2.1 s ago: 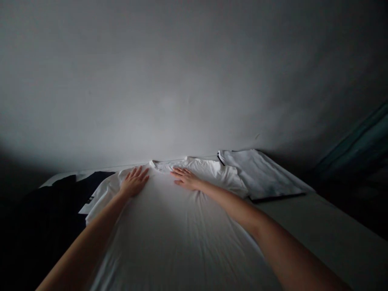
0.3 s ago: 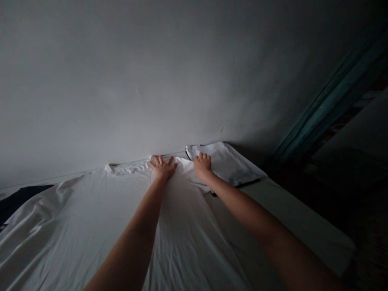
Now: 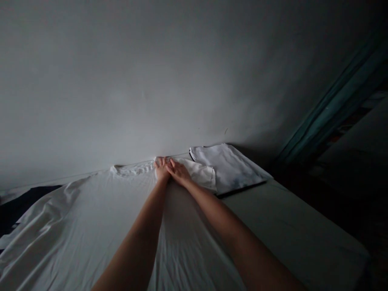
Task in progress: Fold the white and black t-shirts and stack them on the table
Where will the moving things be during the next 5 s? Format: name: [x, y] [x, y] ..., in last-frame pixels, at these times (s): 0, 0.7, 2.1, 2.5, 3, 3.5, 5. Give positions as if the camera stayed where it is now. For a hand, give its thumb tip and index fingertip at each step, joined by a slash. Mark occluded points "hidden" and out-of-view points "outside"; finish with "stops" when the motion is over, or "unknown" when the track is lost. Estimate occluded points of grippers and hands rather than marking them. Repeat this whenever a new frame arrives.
white t-shirt with small chest logo: [127, 222] [139, 224] [128, 266] [127, 269] [132, 257] [136, 250] [131, 263]
left hand: [171, 166]/[170, 160] [136, 180]/[139, 170] [93, 278]/[101, 245] outside/[101, 256] outside [12, 216]/[8, 216] [17, 247]/[1, 260]

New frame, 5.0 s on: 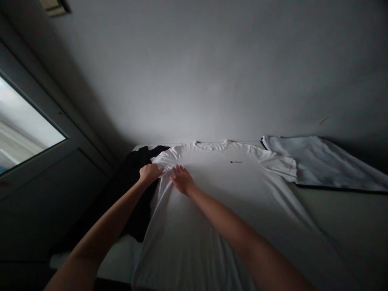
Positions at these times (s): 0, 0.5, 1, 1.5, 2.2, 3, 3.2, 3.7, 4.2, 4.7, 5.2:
white t-shirt with small chest logo: [212, 198] [217, 201] [215, 199] [219, 196] [222, 198] [219, 201] [217, 197] [216, 197] [221, 201] [232, 207] [244, 208]
left hand: [164, 167]/[158, 170] [160, 176]/[159, 177] [177, 179]/[180, 170] unknown
right hand: [170, 176]/[171, 167] [163, 228]/[161, 211] [184, 201]/[184, 193] [302, 213]/[295, 204] [330, 240]/[324, 236] [263, 186]/[259, 179] [270, 193]/[267, 181] [217, 206]/[218, 190] [335, 254]/[329, 240] [359, 289]/[362, 287] outside

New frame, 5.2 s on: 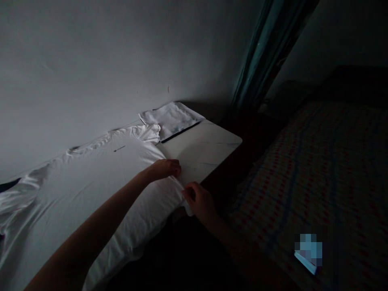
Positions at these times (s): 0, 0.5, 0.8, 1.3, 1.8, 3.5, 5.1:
white t-shirt with small chest logo: [100, 198] [99, 196] [96, 197] [97, 195] [97, 199] [92, 206] [109, 190]
left hand: [177, 172]/[176, 177] [179, 176]/[177, 179] [180, 177]/[177, 181] [183, 172]/[183, 174] [172, 176]/[171, 167] [98, 230]/[100, 211] [38, 192]/[42, 183]
right hand: [184, 192]/[185, 191] [191, 200]/[190, 199] [195, 200]/[192, 199] [195, 202]/[198, 197] [193, 189]/[192, 187] [139, 198]/[134, 183] [126, 146]/[130, 137]

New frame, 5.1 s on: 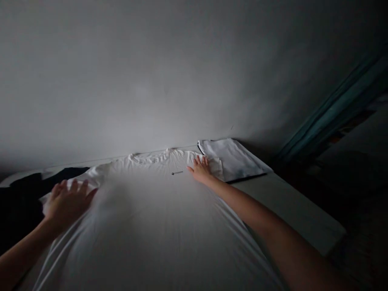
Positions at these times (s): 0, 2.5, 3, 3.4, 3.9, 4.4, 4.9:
white t-shirt with small chest logo: [155, 214] [152, 232] [159, 246] [171, 238] [170, 235] [167, 222] [166, 218]
left hand: [100, 189]/[103, 179] outside outside outside outside [112, 167]/[114, 163] [127, 159]/[127, 159]
right hand: [184, 169]/[187, 160] [57, 196]/[54, 197] [111, 164]/[112, 164] [137, 166]/[138, 166] [142, 165]/[142, 168] [142, 169]/[138, 170] [144, 176]/[138, 169]

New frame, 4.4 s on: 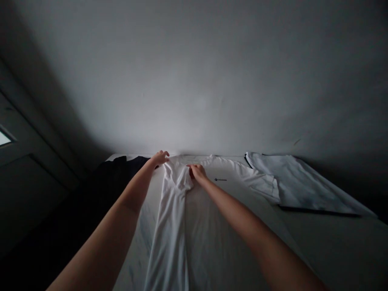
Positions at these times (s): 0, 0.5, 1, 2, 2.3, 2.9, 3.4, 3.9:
white t-shirt with small chest logo: [206, 222] [206, 218] [206, 219] [208, 220] [208, 220] [208, 225] [213, 231] [220, 244]
left hand: [167, 159]/[169, 157] [178, 155]/[177, 156] [174, 156]/[176, 156] [175, 158]/[174, 157] [177, 160]/[177, 159] [181, 166]/[179, 158] [172, 205]/[173, 197] outside
right hand: [190, 167]/[186, 167] [191, 173]/[188, 166] [186, 181]/[186, 173] [192, 179]/[196, 177] [196, 171]/[199, 172] [190, 187]/[188, 183] [179, 224]/[185, 212] [180, 225]/[185, 217]

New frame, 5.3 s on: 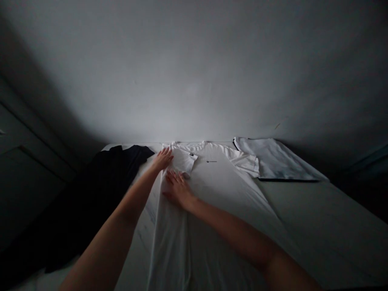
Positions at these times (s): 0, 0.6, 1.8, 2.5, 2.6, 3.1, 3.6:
white t-shirt with small chest logo: [203, 198] [202, 193] [217, 211] [214, 210] [213, 211] [214, 209] [213, 205]
left hand: [171, 158]/[172, 152] [173, 154]/[172, 147] [175, 263]/[187, 240] outside outside outside [171, 219]/[176, 206]
right hand: [165, 194]/[167, 178] [159, 215]/[154, 193] outside outside outside outside outside

